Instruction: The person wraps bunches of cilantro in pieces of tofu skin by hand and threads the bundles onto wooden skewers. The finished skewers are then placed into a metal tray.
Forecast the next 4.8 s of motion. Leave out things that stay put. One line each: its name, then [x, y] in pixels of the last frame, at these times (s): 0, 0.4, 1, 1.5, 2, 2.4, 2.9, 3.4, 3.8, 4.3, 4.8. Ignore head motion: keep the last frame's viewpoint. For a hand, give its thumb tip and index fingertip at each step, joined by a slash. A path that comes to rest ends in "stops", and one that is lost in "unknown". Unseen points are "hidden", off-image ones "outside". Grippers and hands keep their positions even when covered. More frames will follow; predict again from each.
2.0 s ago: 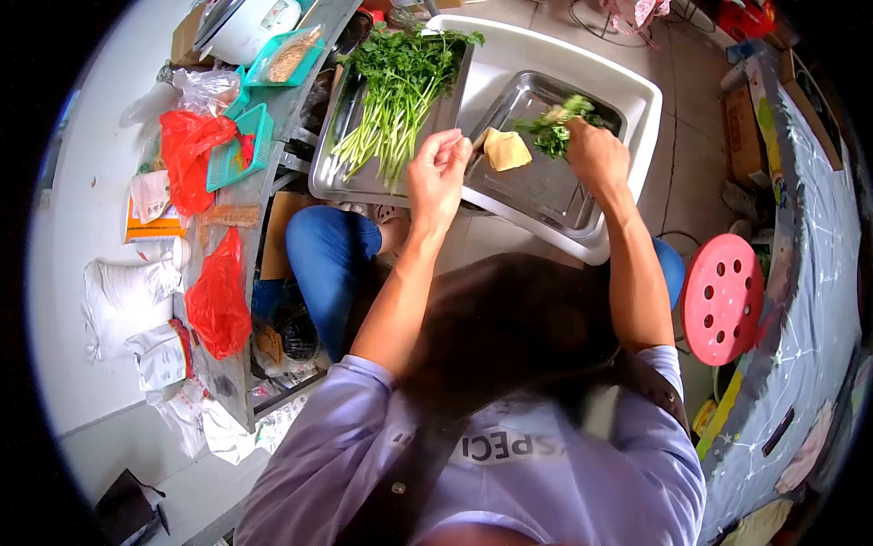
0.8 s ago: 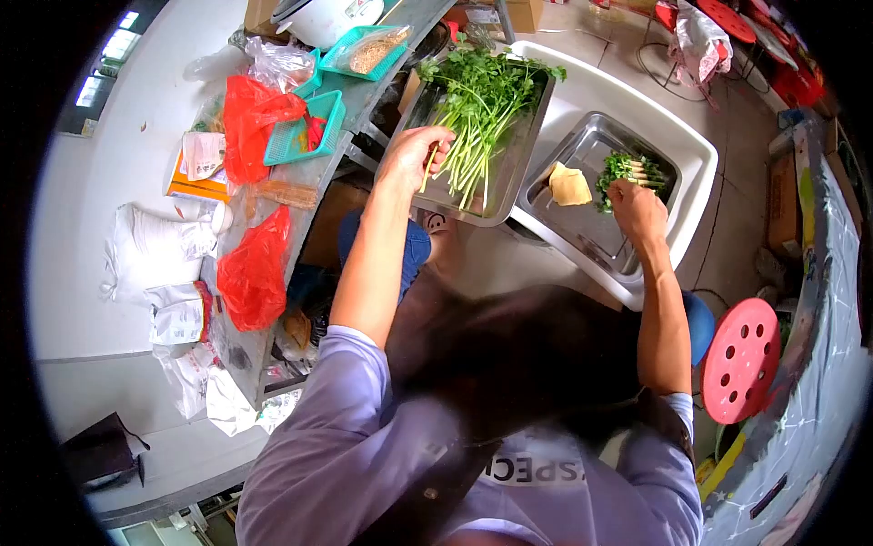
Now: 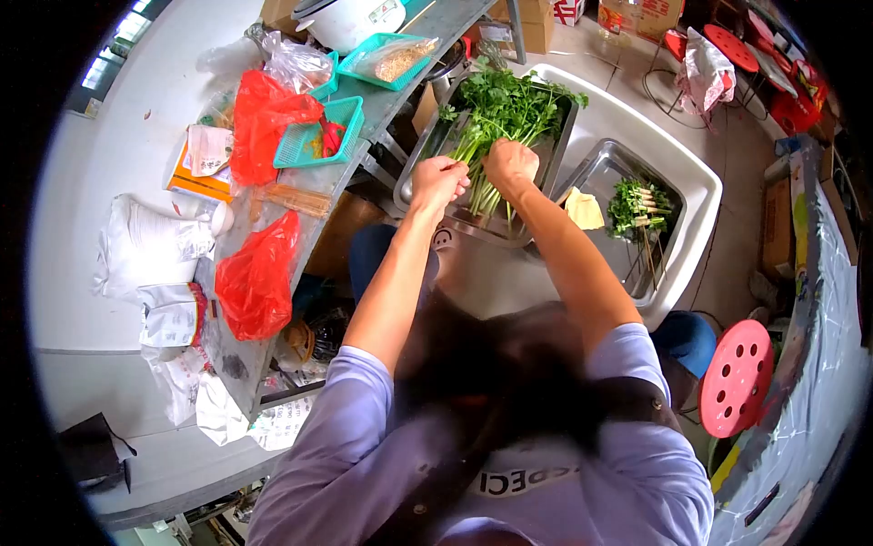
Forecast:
small bunch of cilantro: hidden hidden [503, 169] [488, 162] [459, 157] [461, 153] [457, 138] [454, 116] [424, 111] [500, 132] [566, 168]
single cilantro sprig: hidden hidden hidden [525, 141] [565, 133] [551, 136] [555, 129] [504, 158] hidden hidden hidden
left hand: [466, 168]/[466, 172] [459, 177]/[461, 183] [505, 182]/[503, 187] [488, 167]/[493, 172] [460, 159]/[465, 161] [458, 150]/[466, 148] [460, 143]/[466, 137] [443, 124]/[459, 124] [417, 119]/[436, 116] [508, 147]/[515, 142] [570, 176]/[575, 171]
right hand: [495, 157]/[503, 157] [508, 147]/[511, 149] [506, 149]/[514, 153] [513, 142]/[516, 151] [567, 117]/[560, 118] [555, 116]/[548, 119] [550, 126]/[546, 135] [498, 161]/[507, 154] [499, 162]/[502, 158] [550, 201]/[547, 197] [607, 203]/[603, 213]

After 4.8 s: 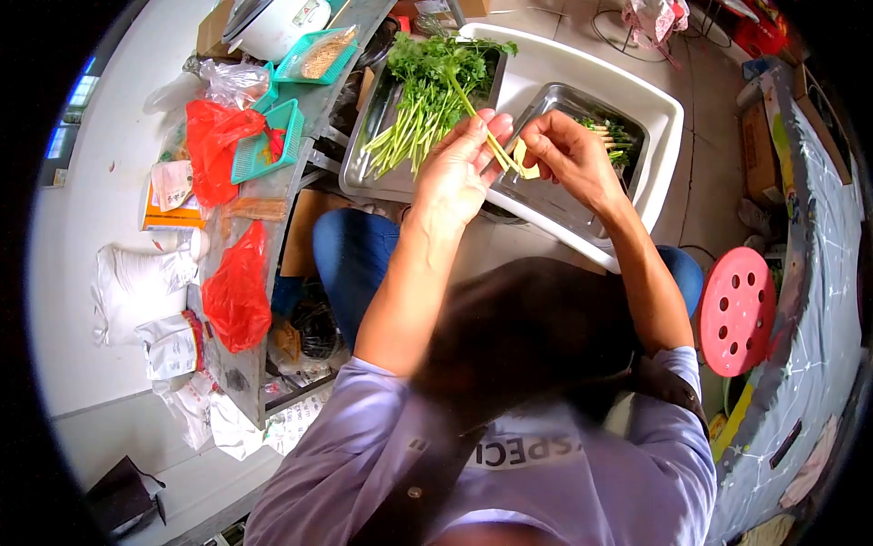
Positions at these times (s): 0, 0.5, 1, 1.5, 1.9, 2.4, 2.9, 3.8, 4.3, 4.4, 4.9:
small bunch of cilantro: [473, 113] [493, 121] [507, 147] [507, 149] [485, 135] [497, 126] [513, 146] [524, 153] [528, 164] [523, 163] [517, 164]
left hand: [479, 120]/[486, 115] [495, 124]/[507, 120] [492, 130]/[508, 128] [500, 144]/[512, 145] [497, 145]/[504, 141] [500, 155]/[506, 150] [517, 168]/[524, 180] [505, 163]/[517, 166] [516, 173]/[529, 170] [516, 175]/[529, 171] [507, 175]/[517, 170]
right hand: [524, 138]/[527, 151] [525, 149]/[524, 129] [525, 166]/[523, 150] [524, 171]/[520, 158] [512, 161]/[522, 155] [511, 167]/[520, 163] [558, 137]/[544, 112] [548, 130]/[539, 123] [539, 135]/[538, 110] [537, 136]/[536, 111] [518, 160]/[517, 164]

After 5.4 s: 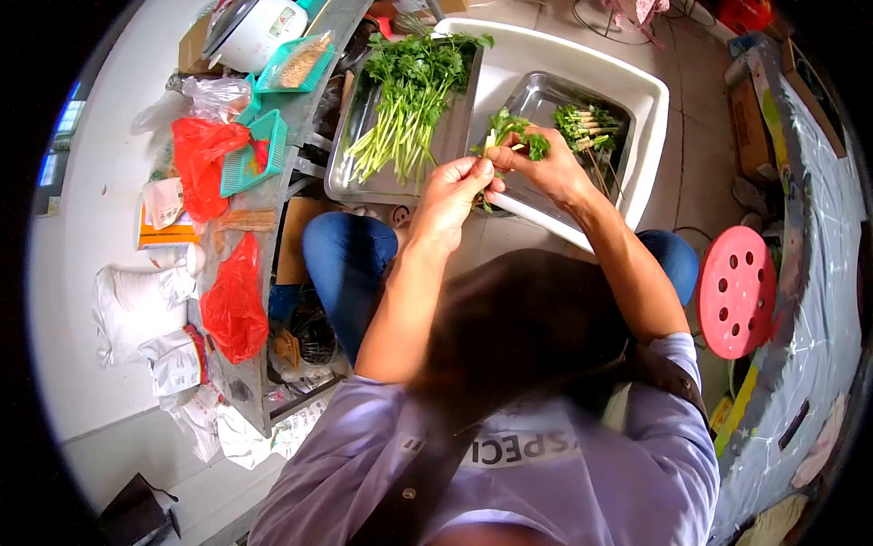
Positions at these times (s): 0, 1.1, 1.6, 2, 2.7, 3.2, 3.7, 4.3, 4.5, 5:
small bunch of cilantro: [494, 150] [459, 153] [456, 156] [455, 157] [465, 159] [452, 147] [470, 155] [478, 156] [476, 155] [473, 149]
piece of yellow tofu skin: hidden [512, 147] [512, 149] [510, 151] [501, 142] [478, 150] [492, 160] [483, 167] [482, 169] [471, 159]
left hand: [487, 162]/[499, 167] [458, 155]/[471, 159] unknown
right hand: [495, 158]/[497, 154] [529, 154]/[525, 148] [521, 167]/[524, 158] [520, 166]/[528, 160] [503, 150]/[507, 130] [498, 149]/[491, 133] [503, 154]/[502, 152] [496, 162]/[498, 154] [496, 163]/[501, 154] [482, 154]/[483, 155]

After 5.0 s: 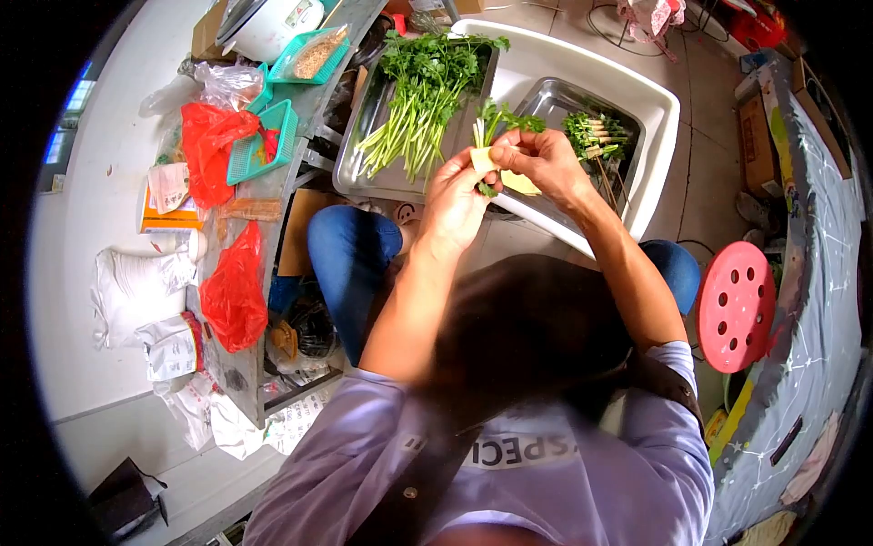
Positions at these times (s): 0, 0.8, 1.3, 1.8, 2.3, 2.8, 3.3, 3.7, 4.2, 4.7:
small bunch of cilantro: [487, 150] [491, 137] [488, 143] [505, 156] [504, 151] [508, 140] [515, 143] stops
piece of yellow tofu skin: [484, 160] [487, 144] [488, 149] [504, 166] [502, 162] [502, 146] [515, 157] stops
left hand: [486, 164]/[491, 151] [487, 146]/[488, 147] [473, 144]/[480, 147] [491, 158]/[506, 155] [480, 152]/[493, 150] [493, 151]/[497, 156] [496, 161]/[504, 170] [497, 156]/[498, 161] [498, 161]/[510, 171] [499, 160]/[510, 175]
right hand: [496, 156]/[496, 157] [500, 144]/[506, 147] [499, 149]/[503, 147] [507, 164]/[502, 162] [507, 155]/[506, 151] [510, 144]/[515, 141] [519, 153]/[517, 155] [518, 146]/[520, 146] stops

